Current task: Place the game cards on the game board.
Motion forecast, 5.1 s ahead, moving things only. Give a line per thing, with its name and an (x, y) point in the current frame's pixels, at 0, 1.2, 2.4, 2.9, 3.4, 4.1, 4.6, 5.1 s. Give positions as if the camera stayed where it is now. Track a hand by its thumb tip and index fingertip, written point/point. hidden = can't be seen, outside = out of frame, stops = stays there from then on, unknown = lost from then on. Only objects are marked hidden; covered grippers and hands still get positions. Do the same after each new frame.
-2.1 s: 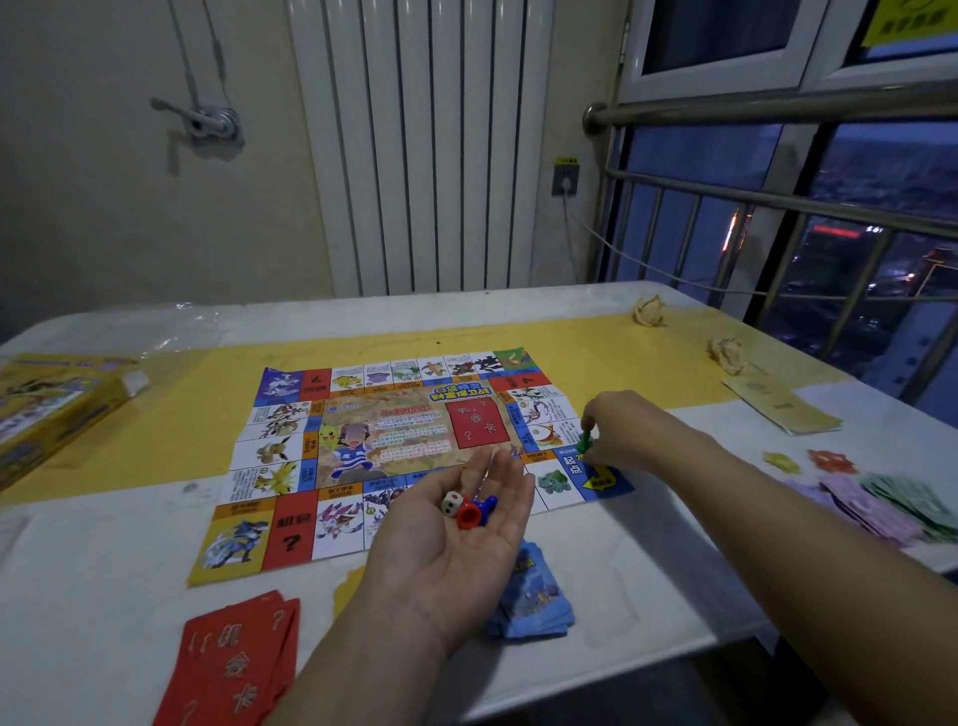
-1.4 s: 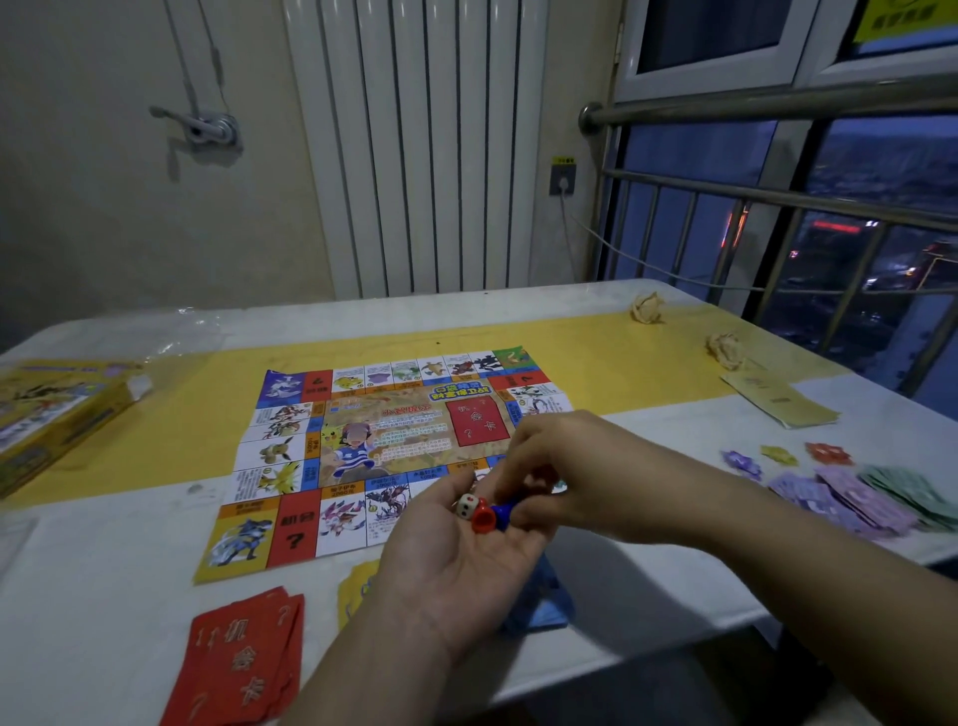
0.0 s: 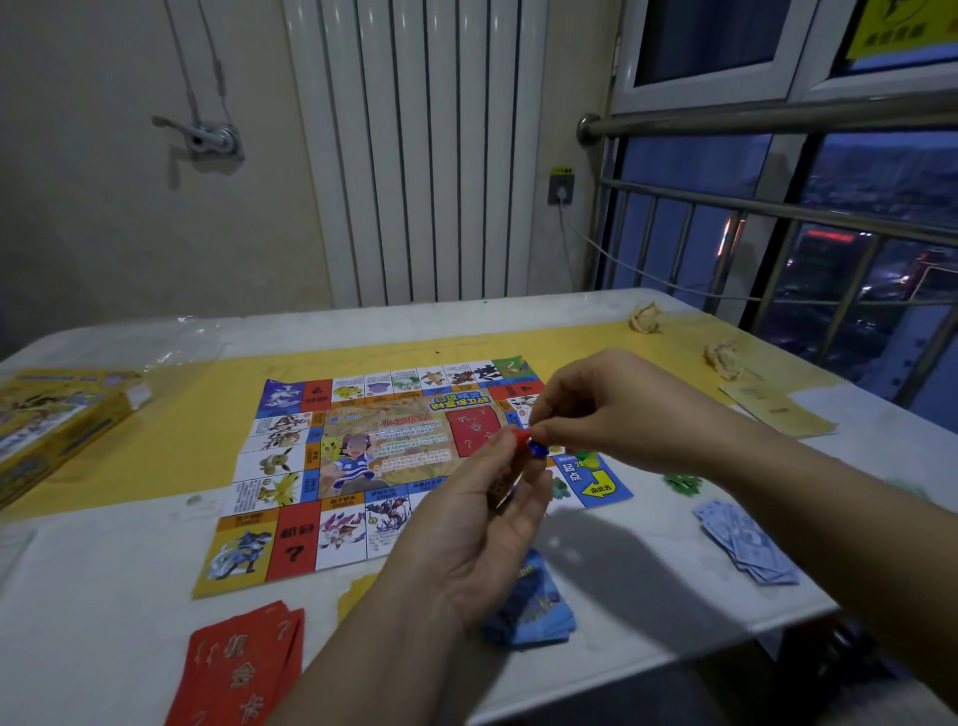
red pawn: (521, 439) (580, 439) (603, 472) stops
blue pawn: (537, 448) (598, 458) hidden (614, 482) stops
small white die: hidden (553, 500) hidden (493, 479) (555, 415) hidden hidden (593, 499)
left hand: (524, 430)/(537, 431) (587, 447)/(601, 449) (510, 452)/(524, 435) (502, 441)/(532, 441) (497, 411)/(525, 412) (501, 422)/(520, 408) (470, 414)/(489, 390) (227, 578)/(239, 534)
right hand: (523, 432)/(525, 432) (592, 438)/(588, 436) (603, 487)/(602, 446) (576, 421)/(571, 396) (548, 414)/(540, 413) (573, 458)/(564, 461) (552, 463)/(543, 443) (373, 626)/(359, 555)

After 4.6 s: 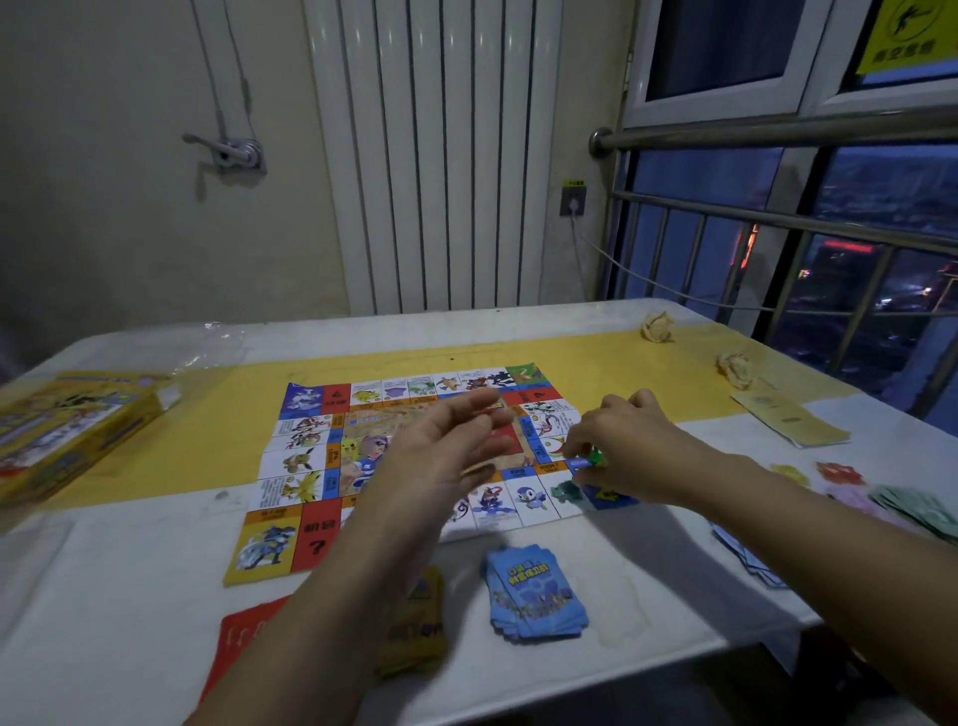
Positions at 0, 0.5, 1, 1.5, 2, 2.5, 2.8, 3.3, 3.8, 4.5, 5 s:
deck of red cards: (242, 636) (242, 636) (271, 662) (261, 662) (130, 632) (142, 664) (132, 657) (218, 597) (401, 452) (418, 380) (485, 423)
left hand: (485, 415)/(503, 393) (255, 567)/(267, 526) (274, 688)/(274, 588) (272, 687)/(267, 577) (97, 628)/(122, 572) (126, 673)/(130, 572) (98, 633)/(121, 562) (227, 528)/(302, 524) (412, 429)/(453, 405) (409, 365)/(445, 366) (436, 442)/(445, 427)
right hand: (563, 466)/(554, 447) (391, 617)/(377, 551) (282, 686)/(302, 607) (264, 696)/(284, 619) (141, 625)/(153, 556) (177, 646)/(137, 582) (185, 618)/(132, 549) (285, 526)/(176, 463) (384, 510)/(379, 357) (411, 420)/(412, 364) (497, 441)/(481, 414)

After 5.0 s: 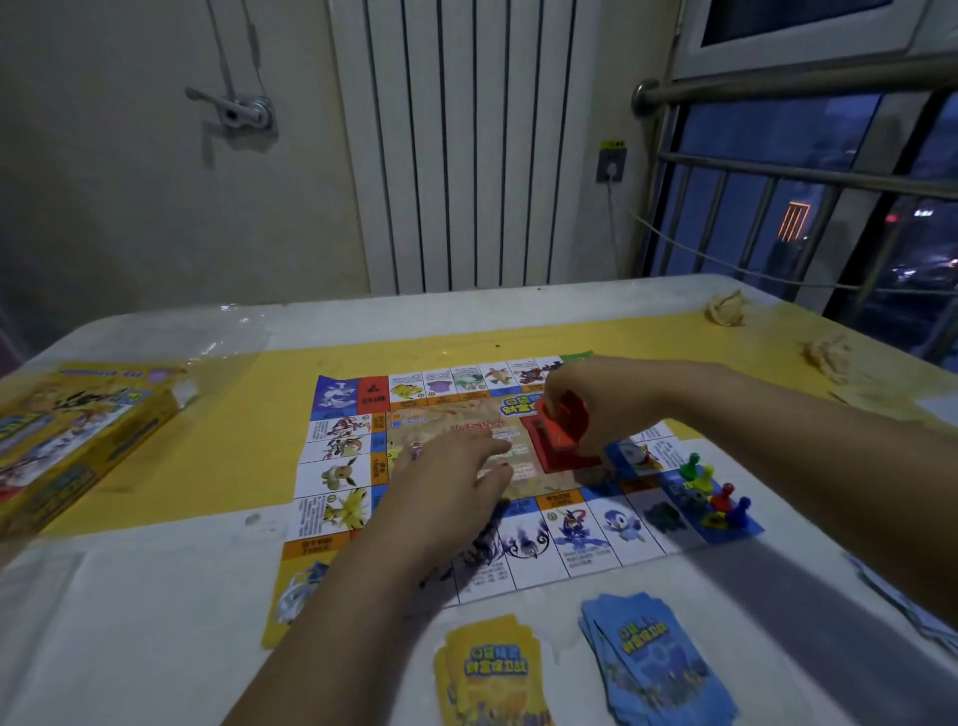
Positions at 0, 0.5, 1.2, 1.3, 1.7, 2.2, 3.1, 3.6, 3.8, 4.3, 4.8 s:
deck of yellow cards: (493, 675) (493, 675) (493, 675) (493, 675) (474, 690) (479, 667) (475, 614) (473, 614) (428, 601) (447, 620) (479, 624)
deck of blue cards: (654, 662) (654, 662) (654, 662) (654, 662) (654, 662) (654, 662) (654, 662) (654, 662) (654, 662) (658, 669) (675, 668)
left hand: (509, 455)/(513, 434) (507, 486)/(503, 461) (485, 597)/(473, 544) (482, 694)/(463, 605) outside/(441, 605) (488, 724)/(457, 587) (469, 585)/(549, 546) (505, 619)/(530, 550) (459, 567)/(478, 503) (475, 577)/(491, 524) (503, 578)/(521, 532)
right hand: (576, 451)/(556, 418) (569, 459)/(541, 424) (518, 704)/(472, 582) outside/(465, 605) outside/(488, 663) (468, 685)/(465, 686) (448, 705)/(402, 456) outside/(440, 471) (554, 571)/(530, 518) (614, 660)/(596, 614) (613, 684)/(604, 598)

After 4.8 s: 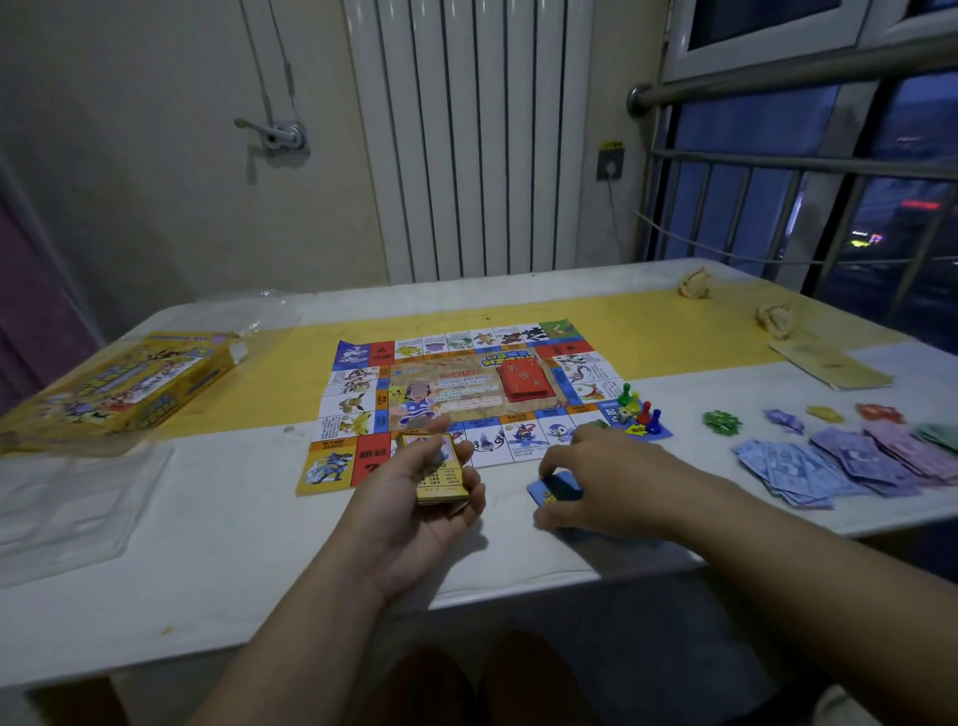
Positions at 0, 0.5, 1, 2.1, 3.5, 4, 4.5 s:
deck of yellow cards: (434, 469) (455, 472) (470, 483) (271, 498) (396, 487) (494, 462) (506, 462)
deck of blue cards: (566, 495) (614, 495) (632, 505) (632, 505) (632, 505) (632, 505) (652, 493)
yellow card with pink creature: hidden hidden (482, 480) (401, 522) hidden (394, 513) (394, 513)
yellow card with green creature: hidden hidden hidden (264, 499) (423, 485) (518, 467) (529, 468)
left hand: (447, 432)/(463, 408) (467, 433)/(488, 413) (495, 474)/(513, 449) (281, 480)/(299, 442) (434, 480)/(433, 452) (515, 467)/(533, 411) (529, 465)/(539, 411)
right hand: (525, 510)/(534, 470) (604, 502)/(573, 481) (481, 446)/(490, 431) (377, 487)/(383, 456) (429, 465)/(448, 480) (623, 520)/(603, 448) (624, 521)/(639, 479)

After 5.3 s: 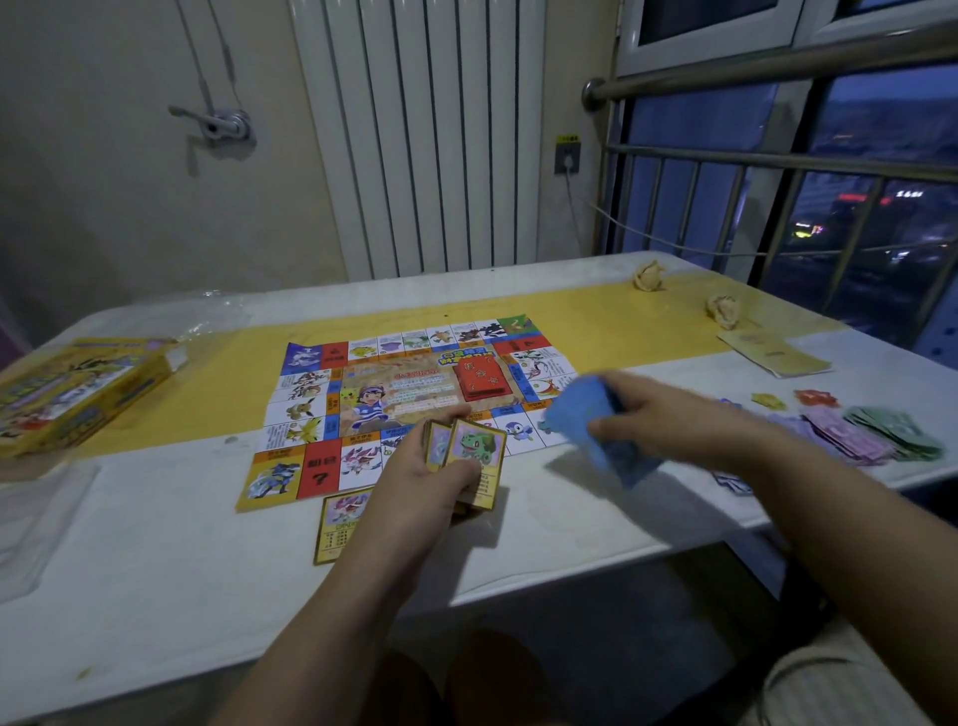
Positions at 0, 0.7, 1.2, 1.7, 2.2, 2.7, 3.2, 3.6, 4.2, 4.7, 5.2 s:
deck of yellow cards: (449, 458) (512, 399) (470, 414) (469, 429) (487, 438) (460, 457) (370, 435) (326, 461) (130, 483) (170, 502) (208, 520)
deck of blue cards: (600, 428) (657, 356) (667, 361) stops
yellow card with green creature: (474, 463) (540, 393) (588, 454) (596, 463) (597, 465) (589, 467) stops
yellow card with blue creature: hidden hidden (470, 415) (469, 430) (489, 438) (492, 466) (498, 489) (435, 487) (206, 478) (253, 549) (250, 546)
yellow card with black-and-white creature: hidden hidden hidden hidden hidden hidden (371, 432) (326, 460) (132, 480) hidden hidden
left hand: (476, 463)/(484, 406) (536, 400)/(541, 351) (490, 394)/(495, 357) (477, 424)/(492, 380) (506, 433)/(514, 403) (504, 466)/(510, 445) (408, 427)/(408, 388) (375, 452)/(376, 423) (186, 479)/(173, 429) (241, 536)/(240, 472) (251, 548)/(216, 458)
right hand: (583, 420)/(569, 384) (650, 334)/(659, 312) (579, 429)/(570, 422) (587, 432)/(576, 427) (581, 438)/(566, 426) (497, 443)/(511, 454) (502, 463)/(505, 478) (443, 473)/(435, 473) (312, 403)/(300, 397) (263, 552)/(231, 548) (242, 576)/(227, 544)

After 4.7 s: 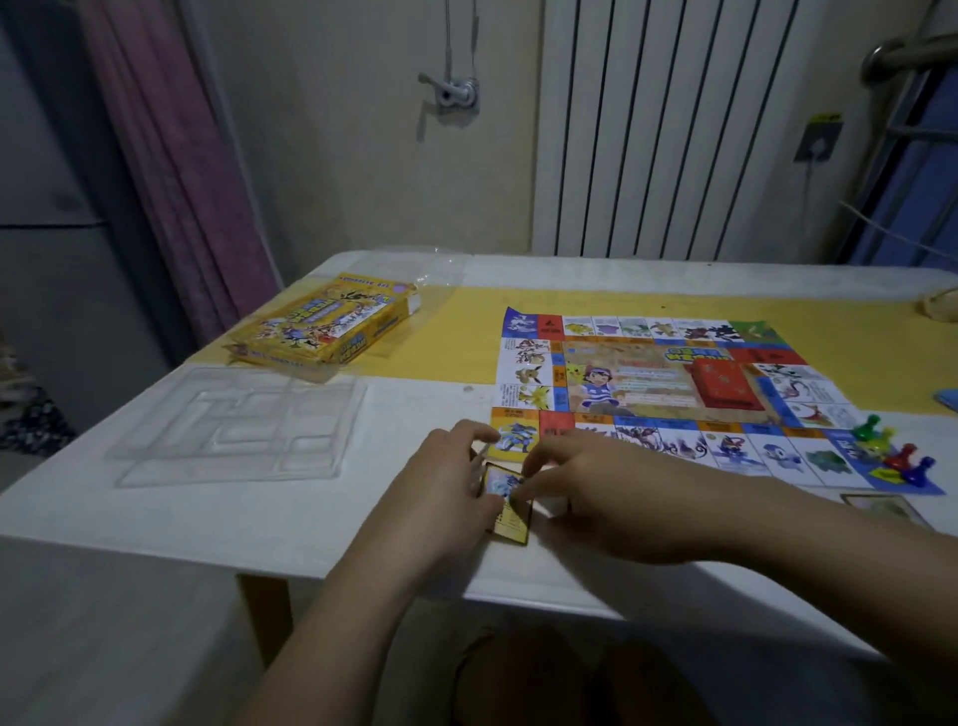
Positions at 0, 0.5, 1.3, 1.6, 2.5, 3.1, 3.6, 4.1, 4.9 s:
deck of yellow cards: (447, 437) (471, 462) (604, 479) (629, 507) (689, 514) (693, 437) (728, 366) hidden hidden
yellow card with black-and-white creature: hidden hidden (621, 483) (663, 524) (754, 547) (762, 486) (812, 391) (865, 363) (832, 374)
left hand: (500, 486)/(502, 426) (507, 501)/(480, 407) (646, 492)/(670, 460) (686, 539)/(702, 516) (745, 541)/(763, 504) (746, 453)/(751, 411) (777, 382)/(783, 353) (761, 373)/(779, 373) (783, 385)/(781, 386)
right hand: (533, 511)/(496, 495) (514, 528)/(488, 490) (652, 459)/(661, 469) (684, 505)/(684, 526) (758, 541)/(758, 542) (770, 511)/(776, 504) (825, 395)/(824, 374) (866, 358)/(858, 344) (836, 368)/(841, 350)

